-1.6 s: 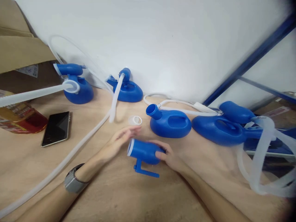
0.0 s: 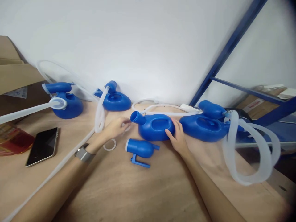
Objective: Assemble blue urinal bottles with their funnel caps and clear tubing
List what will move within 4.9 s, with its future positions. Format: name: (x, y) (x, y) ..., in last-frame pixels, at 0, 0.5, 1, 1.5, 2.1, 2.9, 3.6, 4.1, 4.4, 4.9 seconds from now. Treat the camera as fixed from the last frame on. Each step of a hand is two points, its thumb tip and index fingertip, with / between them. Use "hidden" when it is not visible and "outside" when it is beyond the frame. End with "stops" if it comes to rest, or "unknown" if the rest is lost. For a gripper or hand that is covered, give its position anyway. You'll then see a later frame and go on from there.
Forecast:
blue funnel cap with hook handle: (141, 149) (141, 149) (141, 149) (141, 149) (141, 149) (141, 149) (141, 149) (141, 149) (138, 156) (136, 158)
blue urinal bottle: (156, 127) (157, 127) (155, 129) (154, 130) (153, 130) (153, 133) (153, 133) (157, 130) stops
white plastic ring: (110, 145) (115, 131) (122, 114) (129, 115) (128, 115) hidden hidden (133, 115) stops
translucent round lid: (124, 128) (124, 128) (124, 128) (124, 128) (124, 128) (124, 128) (124, 128) (124, 128) (125, 127) (133, 146)
right hand: (167, 128)/(171, 118) (167, 129)/(171, 118) (164, 131)/(170, 121) (163, 133)/(168, 122) (163, 133)/(168, 122) (162, 135)/(166, 121) (163, 136)/(166, 122) (166, 132)/(171, 120) (145, 162)/(143, 145) (136, 161)/(133, 146)

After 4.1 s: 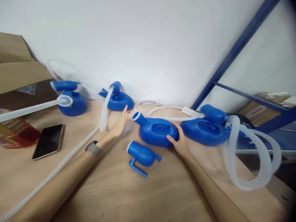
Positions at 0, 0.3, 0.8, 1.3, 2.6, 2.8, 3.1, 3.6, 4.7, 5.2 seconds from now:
blue funnel cap with hook handle: (142, 154) (140, 156) (139, 158) (138, 157) (136, 157) (131, 148) (132, 148) (132, 151) (117, 128) (120, 130)
translucent round lid: (126, 129) (126, 128) (131, 148) (129, 149) (124, 152) (121, 144) (124, 149) (125, 154) (112, 135) (124, 140)
left hand: (130, 116)/(131, 108) (128, 130)/(126, 125) (128, 144)/(134, 136) (127, 146)/(130, 135) (130, 168)/(136, 154) (129, 157)/(132, 147) (130, 159)/(133, 158) (131, 159)/(135, 155) (122, 143)/(123, 129) (122, 144)/(127, 134)
right hand: (167, 134)/(172, 123) (146, 162)/(145, 146) (137, 161)/(135, 146) (139, 164)/(137, 147) (142, 158)/(139, 145) (149, 154)/(142, 150) (139, 164)/(138, 152) (139, 164)/(138, 160) (155, 109)/(154, 108) (144, 113)/(148, 116)

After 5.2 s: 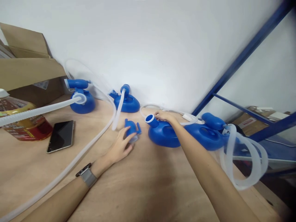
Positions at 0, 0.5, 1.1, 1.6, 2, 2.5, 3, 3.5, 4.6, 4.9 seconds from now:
blue funnel cap with hook handle: (131, 129) (131, 130) (140, 126) stops
blue urinal bottle: (164, 134) (164, 134) (164, 134) (164, 134) (164, 133) (163, 135) (162, 139) stops
translucent round lid: (134, 139) (132, 140) (140, 137) stops
clear corrugated tube with end cap: (166, 111) (162, 117) (152, 132) (147, 161) (143, 150) (145, 147) (146, 155) (152, 154) (152, 151) (156, 150)
left hand: (131, 143)/(136, 135) (131, 142)/(134, 130) (118, 98)/(123, 98) (132, 108)/(130, 111) (126, 110)/(125, 110) (122, 107)/(120, 103) (142, 126)/(144, 124) (150, 135)/(147, 125) (154, 130)/(148, 115) (154, 128)/(149, 116)

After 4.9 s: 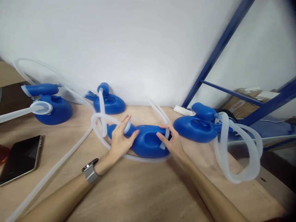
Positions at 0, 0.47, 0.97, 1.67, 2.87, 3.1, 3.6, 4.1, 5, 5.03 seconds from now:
blue funnel cap with hook handle: (111, 131) (111, 131) (111, 131) (111, 131) (111, 131) (116, 130) (114, 131) (117, 133) hidden hidden
blue urinal bottle: (150, 141) (149, 143) (150, 146) (149, 145) (152, 134) stops
translucent round lid: (110, 150) (110, 150) (110, 150) (110, 150) (110, 150) (117, 136) hidden hidden hidden hidden
clear corrugated tube with end cap: (138, 159) (138, 161) (138, 163) (139, 162) (139, 155) (140, 152) (140, 152) (162, 114) (210, 84) (212, 84)
left hand: (137, 130)/(131, 117) (136, 132)/(135, 126) (134, 132)/(134, 125) (134, 124)/(133, 121) (120, 140)/(130, 120) (116, 132)/(123, 119) (115, 133)/(116, 122) unknown
right hand: (157, 132)/(159, 129) (156, 133)/(158, 130) (137, 129)/(142, 128) (136, 131)/(144, 127) (160, 104)/(160, 113) (162, 102)/(163, 110) (169, 98)/(169, 105) (175, 91)/(173, 102) (188, 89)/(185, 104) (190, 88)/(186, 103)

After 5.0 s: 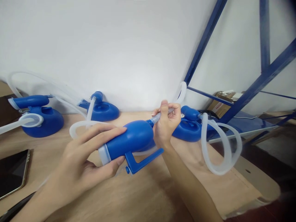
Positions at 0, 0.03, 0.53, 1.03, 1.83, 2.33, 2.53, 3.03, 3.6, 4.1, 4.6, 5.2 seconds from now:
blue funnel cap with hook handle: (129, 140) (131, 141) (143, 142) (134, 133) (98, 133) (90, 135) (85, 136) hidden hidden hidden hidden hidden
translucent round lid: (105, 154) (106, 155) (114, 162) (101, 151) (78, 135) (73, 137) (71, 138) (64, 140) (52, 131) (71, 135) (74, 131) (77, 127)
clear corrugated tube with end cap: (182, 93) (184, 92) (181, 90) (163, 78) (179, 105) (176, 102) (176, 100) (179, 114) (187, 125) (187, 126) (184, 122) (187, 122)
left hand: (120, 151)/(127, 128) (121, 151)/(129, 128) (128, 158)/(137, 152) (116, 149)/(128, 143) (91, 133)/(98, 120) unknown
right hand: (167, 96)/(167, 108) (168, 96)/(168, 108) (171, 97)/(173, 112) (170, 96)/(158, 103) (141, 128)/(135, 127) (141, 131)/(132, 124) (141, 132)/(131, 123) (139, 129)/(127, 121) (147, 106)/(141, 106) (144, 110)/(141, 108) (139, 113)/(147, 91) (143, 109)/(141, 97)

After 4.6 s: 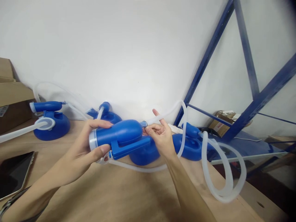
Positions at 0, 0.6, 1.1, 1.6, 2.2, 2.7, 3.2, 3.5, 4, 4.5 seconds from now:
blue funnel cap with hook handle: (117, 132) (117, 130) (119, 132) (119, 137) (119, 143) (117, 136) (118, 142) (117, 141) (118, 138) (110, 127)
translucent round lid: (90, 137) (92, 134) (95, 138) (95, 143) (96, 150) (92, 143) (94, 147) (94, 145) (93, 144) (86, 132)
clear corrugated tube with end cap: (184, 139) (186, 138) (186, 139) (184, 137) (183, 128) (184, 129) (183, 130) (183, 130) (184, 133) (185, 135)
right hand: (144, 126)/(151, 107) (148, 123)/(146, 112) (144, 129)/(144, 124) (140, 134)/(141, 118) (140, 140)/(138, 125) (146, 128)/(142, 130) (138, 139)/(138, 118) (138, 137)/(136, 121) (141, 134)/(137, 126) (142, 140)/(141, 127)

